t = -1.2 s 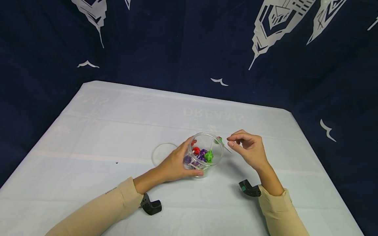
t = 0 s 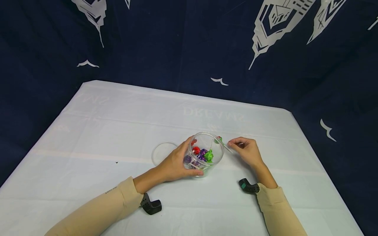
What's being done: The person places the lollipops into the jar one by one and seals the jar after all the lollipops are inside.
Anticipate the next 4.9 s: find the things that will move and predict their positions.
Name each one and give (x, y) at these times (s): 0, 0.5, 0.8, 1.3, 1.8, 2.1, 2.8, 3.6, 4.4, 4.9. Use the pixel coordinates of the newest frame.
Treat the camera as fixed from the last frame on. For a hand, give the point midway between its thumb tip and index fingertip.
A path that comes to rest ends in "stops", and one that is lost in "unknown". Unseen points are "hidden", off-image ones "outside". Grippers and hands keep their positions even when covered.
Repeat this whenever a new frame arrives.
green-wrapped lollipop: (219, 140) (219, 140) (219, 140) (220, 140) (220, 141) (220, 140) (224, 135) (226, 132) (223, 137) (219, 145)
right hand: (233, 144) (232, 148) (232, 149) (231, 149) (233, 148) (233, 147) (237, 143) (241, 138) (240, 140) (235, 142)

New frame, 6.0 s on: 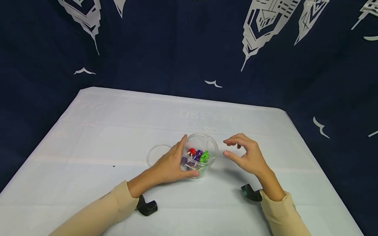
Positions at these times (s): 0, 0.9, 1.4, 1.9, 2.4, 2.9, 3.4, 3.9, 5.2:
clear round plastic jar lid: (161, 158) (161, 158) (161, 158) (161, 158) (161, 158) (164, 152) (167, 143) (172, 140) (203, 148)
left hand: (196, 153) (158, 152) (157, 152) (165, 155) (167, 159) (169, 152) (171, 142) (177, 139) (208, 150)
right hand: (228, 148) (244, 149) (244, 150) (237, 152) (234, 153) (231, 154) (217, 158) (214, 159) (213, 160)

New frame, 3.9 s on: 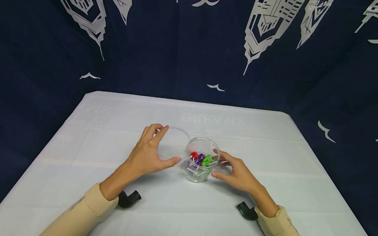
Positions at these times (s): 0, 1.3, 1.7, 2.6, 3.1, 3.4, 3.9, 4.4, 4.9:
clear round plastic jar lid: (174, 144) (205, 152) stops
left hand: (179, 143) (210, 154) (209, 154) (204, 153) (205, 152) (202, 151) stops

